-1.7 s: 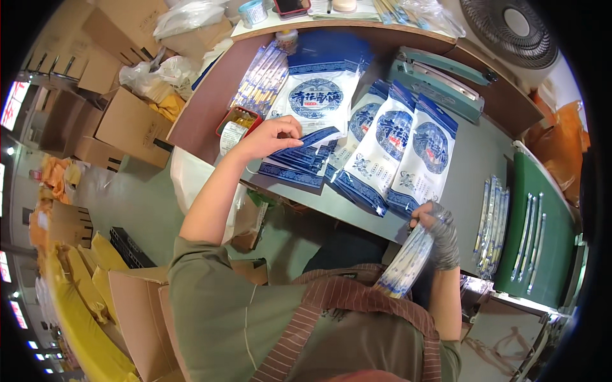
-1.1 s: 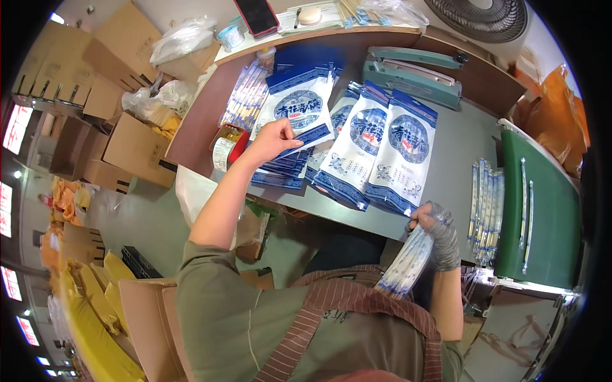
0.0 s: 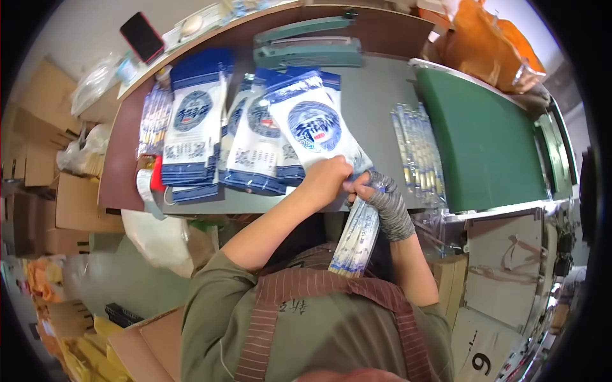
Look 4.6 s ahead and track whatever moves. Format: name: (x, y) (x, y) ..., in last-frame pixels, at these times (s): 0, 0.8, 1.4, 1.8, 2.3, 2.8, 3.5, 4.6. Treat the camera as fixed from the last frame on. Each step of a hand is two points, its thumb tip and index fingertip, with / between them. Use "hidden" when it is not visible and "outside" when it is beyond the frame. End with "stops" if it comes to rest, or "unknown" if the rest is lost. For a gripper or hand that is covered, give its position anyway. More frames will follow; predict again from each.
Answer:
blue and white printed bag: (317, 129) (363, 147) (349, 137) (361, 140) (343, 70) (258, 102) stops
bundle of wrapped chopsticks: (357, 234) (389, 247) (360, 241) (380, 204) hidden hidden hidden hidden
bundle of wrapped chopsticks: (418, 153) (418, 153) (418, 153) (418, 153) (418, 153) (416, 141) (399, 133) (329, 226)
left hand: (343, 178)/(342, 171) (357, 189)/(351, 190) (370, 205)/(373, 196) (380, 176)/(395, 163) (336, 30)/(320, 0) (271, 155)/(266, 148) (429, 123)/(391, 102) (180, 174)/(183, 158)
right hand: (364, 189)/(361, 189) (405, 203)/(398, 203) (359, 218)/(369, 202) (396, 186)/(407, 163) outside (413, 149)/(435, 133) (409, 117)/(403, 116) (331, 174)/(328, 177)

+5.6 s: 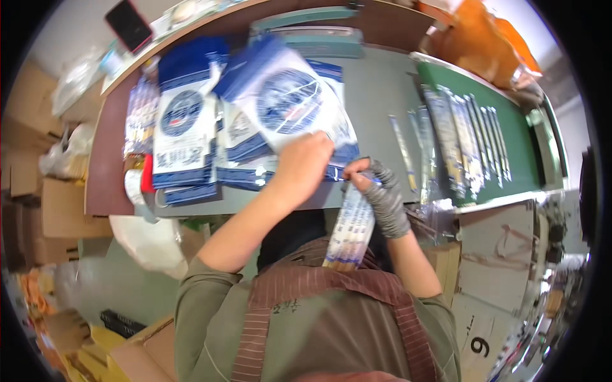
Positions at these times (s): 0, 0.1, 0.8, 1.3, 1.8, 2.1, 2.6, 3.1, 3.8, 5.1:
blue and white printed bag: (287, 103) (347, 119) (366, 178) (376, 144) (373, 195) (396, 114) (315, 113) (318, 104) (170, 288) hidden
bundle of wrapped chopsticks: (351, 224) (360, 224) (356, 255) (359, 217) (350, 270) hidden hidden hidden hidden hidden
left hand: (319, 157)/(322, 147) (346, 176)/(352, 166) (362, 245)/(367, 239) (343, 205)/(344, 191) (329, 245)/(343, 234) (386, 62)/(418, 44) (294, 177)/(306, 159) (304, 160)/(314, 143) (158, 343)/(139, 312) (223, 278)/(211, 238)
right hand: (353, 177)/(349, 172) (360, 181)/(357, 172) (361, 257)/(371, 238) (382, 212)/(383, 192) (377, 262)/(374, 238) (501, 131)/(475, 108) (348, 178)/(341, 159) (378, 150)/(362, 148) (170, 312)/(153, 274) (445, 215)/(455, 208)

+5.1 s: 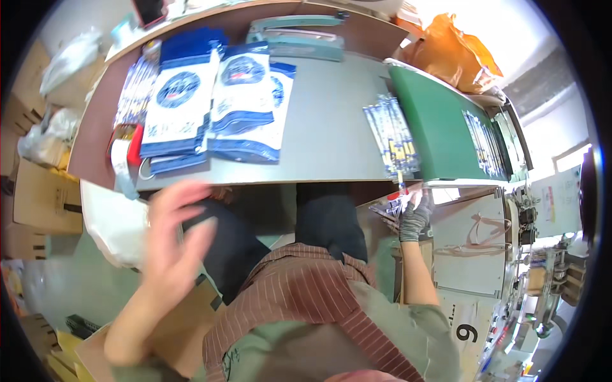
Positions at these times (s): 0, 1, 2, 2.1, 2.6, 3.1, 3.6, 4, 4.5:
blue and white printed bag: (176, 103) (176, 103) (176, 103) (176, 103) (171, 105) (178, 100) (180, 96) (226, 127) (262, 137)
bundle of wrapped chopsticks: (392, 137) (327, 123) (344, 167) (327, 186) (308, 187) (303, 184) (314, 184) (346, 195) (359, 203)
left hand: (207, 232)/(195, 190) (324, 96)/(293, 100) (356, 188)/(355, 185) (324, 186)/(323, 179) (156, 150)/(152, 149) (172, 135)/(165, 136) (199, 120)/(195, 114) (305, 151)/(298, 140) (306, 194)/(304, 169)
right hand: (413, 193)/(423, 187) (358, 112)/(368, 114) (342, 123)/(344, 98) (320, 144)/(314, 141) (303, 144)/(298, 145) (299, 142)/(295, 142) (308, 145)/(305, 146) (345, 154)/(340, 154) (361, 164)/(353, 163)

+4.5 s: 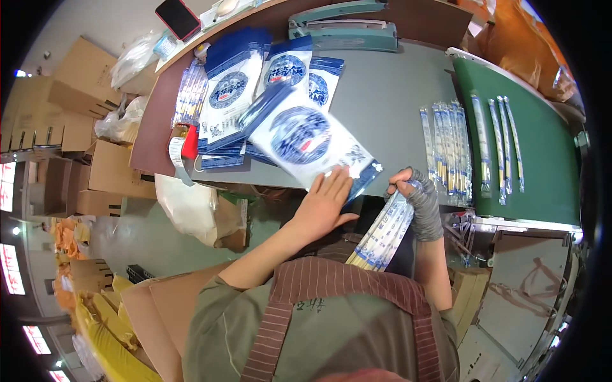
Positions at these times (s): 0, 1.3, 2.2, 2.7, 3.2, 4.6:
blue and white printed bag: (308, 140) (357, 134) (368, 62) (365, 55) (341, 105) (337, 103)
bundle of wrapped chopsticks: (384, 229) (357, 223) hidden hidden hidden hidden
bundle of wrapped chopsticks: (447, 151) (447, 151) (447, 151) (447, 151) (446, 139) (445, 139)
left hand: (347, 203)/(346, 177) (353, 195)/(362, 183) (313, 18)/(318, 10) (347, 22)/(338, 3) (362, 168)/(361, 152) (419, 189)/(418, 115)
right hand: (400, 184)/(394, 181) (370, 191)/(389, 179) (435, 55)/(414, 22) (382, 1)/outside (437, 149)/(460, 136) (413, 145)/(439, 114)

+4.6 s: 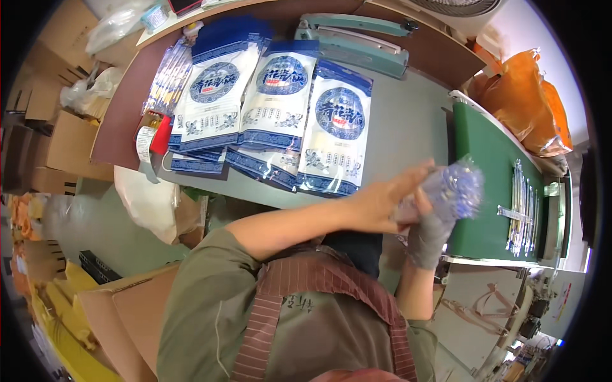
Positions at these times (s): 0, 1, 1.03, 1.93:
blue and white printed bag: (212, 95) (210, 83) (211, 83) (368, 163)
bundle of wrapped chopsticks: (445, 194) (331, 238) (330, 238) (376, 261)
left hand: (404, 227)/(424, 163) (208, 133)/(204, 132) (209, 132)/(204, 131) (361, 204)/(376, 188)
right hand: (415, 194)/(441, 165) (344, 188)/(340, 187) (344, 189)/(340, 187) (399, 220)/(394, 216)

